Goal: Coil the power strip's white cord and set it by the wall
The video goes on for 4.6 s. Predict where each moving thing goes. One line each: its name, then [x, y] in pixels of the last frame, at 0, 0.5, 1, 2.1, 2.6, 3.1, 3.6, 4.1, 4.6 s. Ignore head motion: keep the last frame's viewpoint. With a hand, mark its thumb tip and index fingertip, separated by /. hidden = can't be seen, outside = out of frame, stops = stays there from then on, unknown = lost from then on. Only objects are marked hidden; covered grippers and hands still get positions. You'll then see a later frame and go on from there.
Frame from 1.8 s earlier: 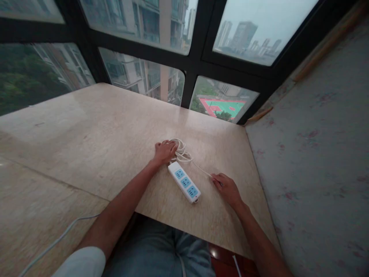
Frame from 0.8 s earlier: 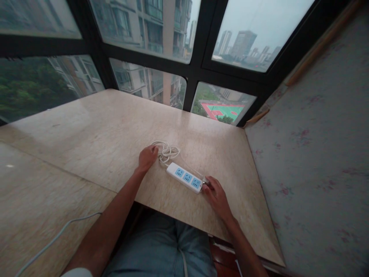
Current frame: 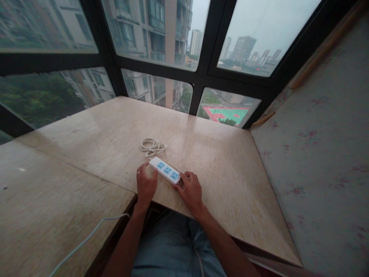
white power strip with blue sockets and cord: [165, 170] [145, 166] [139, 158] [139, 158] [139, 158] [139, 158] [139, 158] [138, 158] [147, 159]
left hand: [155, 169]/[150, 163] [149, 166]/[145, 157] [161, 166]/[163, 158] [199, 182]/[202, 181] [197, 182]/[201, 181] [196, 183]/[200, 182] [176, 161]/[178, 159] [160, 156]/[158, 149] [191, 160]/[185, 153]
right hand: [175, 185]/[178, 174] [149, 188]/[148, 174] [173, 179]/[167, 172] [241, 192]/[236, 189] stops

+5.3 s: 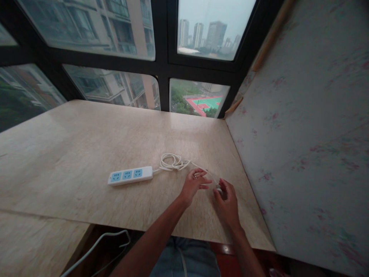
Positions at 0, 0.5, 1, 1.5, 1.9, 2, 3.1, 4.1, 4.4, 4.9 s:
left hand: [207, 176]/[203, 172] [180, 159]/[183, 155] [189, 168]/[192, 171] [189, 171]/[192, 173] [182, 171]/[186, 170] [181, 171]/[185, 170] [175, 179]/[178, 178] [166, 187]/[167, 184] [183, 195]/[182, 188] [179, 188]/[179, 186]
right hand: [216, 189]/[218, 180] [225, 188]/[221, 183] [213, 184]/[212, 175] [193, 177]/[191, 181] [196, 179]/[194, 181] [197, 180]/[195, 181] [195, 182]/[193, 187] [195, 183]/[192, 188] [195, 184]/[192, 188] [194, 184]/[193, 191]

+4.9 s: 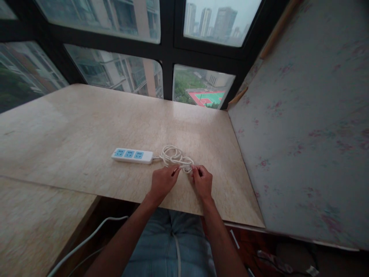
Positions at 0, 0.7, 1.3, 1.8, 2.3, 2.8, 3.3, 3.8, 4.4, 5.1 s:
left hand: [180, 170]/[179, 168] [177, 166]/[177, 163] [180, 162]/[181, 160] [172, 145]/[172, 146] [215, 159]/[216, 160] [205, 167]/[212, 163] [176, 172]/[179, 162] [174, 154]/[173, 150] [178, 163]/[175, 156] [176, 167]/[176, 160]
right hand: [194, 166]/[192, 173] [190, 168]/[191, 176] [192, 167]/[191, 174] [190, 169]/[190, 176] [199, 170]/[199, 177] [207, 166]/[206, 166] [216, 166]/[214, 168] [231, 170]/[230, 174] [183, 186]/[184, 173] [212, 142]/[212, 144]

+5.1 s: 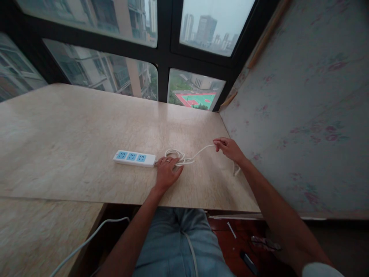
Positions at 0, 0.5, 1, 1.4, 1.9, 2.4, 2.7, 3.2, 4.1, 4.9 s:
white power strip with blue sockets and cord: [134, 158] [132, 158] [134, 158] [134, 158] [130, 160] [118, 161] [117, 160] [117, 160] [115, 160] [120, 159]
left hand: [182, 166]/[181, 160] [175, 171]/[176, 158] [163, 167]/[161, 155] [156, 171]/[157, 163] [155, 170]/[151, 169] [140, 173]/[137, 173] [134, 168]/[136, 171] [134, 159]/[137, 168] [168, 175]/[170, 175] [172, 166]/[174, 163]
right hand: [214, 141]/[213, 143] [202, 152]/[204, 154] [194, 169]/[190, 160] [179, 172]/[174, 165] [204, 163]/[195, 159] [219, 158]/[220, 153] [230, 148]/[232, 147] [224, 144]/[224, 145] [210, 155]/[206, 150] [173, 171]/[171, 177]

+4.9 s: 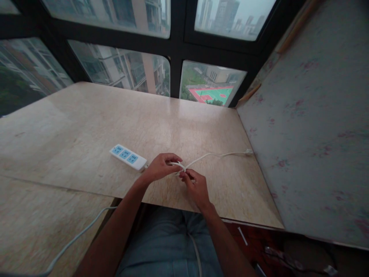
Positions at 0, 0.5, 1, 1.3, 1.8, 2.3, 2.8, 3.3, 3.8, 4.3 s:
white power strip with blue sockets and cord: [128, 157] [127, 157] [131, 156] [135, 158] [137, 161] [139, 163] stops
left hand: [181, 167]/[182, 164] [177, 171]/[179, 170] [179, 168]/[181, 167] [174, 176]/[175, 174] [183, 172]/[182, 171] [173, 189]/[173, 188] [186, 172]/[183, 175] [165, 202]/[164, 195] [187, 171]/[185, 171] [171, 231]/[175, 229]
right hand: [181, 173]/[179, 178] [182, 165]/[179, 173] [188, 160]/[184, 167] [192, 160]/[186, 165] [191, 165]/[186, 171] [195, 163]/[189, 167] stops

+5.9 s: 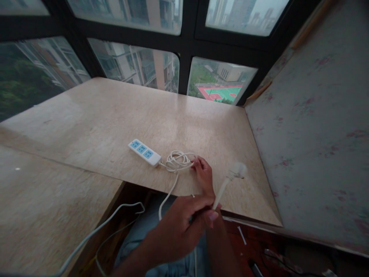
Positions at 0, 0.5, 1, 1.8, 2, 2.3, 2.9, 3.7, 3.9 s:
white power strip with blue sockets and cord: [144, 152] [143, 152] [142, 152] [144, 152] [143, 152] [139, 150] stops
left hand: [215, 211]/[217, 219] [254, 175]/[258, 177] [228, 184]/[235, 182] [179, 168]/[176, 157] [175, 170]/[174, 157] [172, 170]/[168, 156] [157, 166]/[157, 160] [155, 174]/[155, 165] [155, 173]/[153, 162]

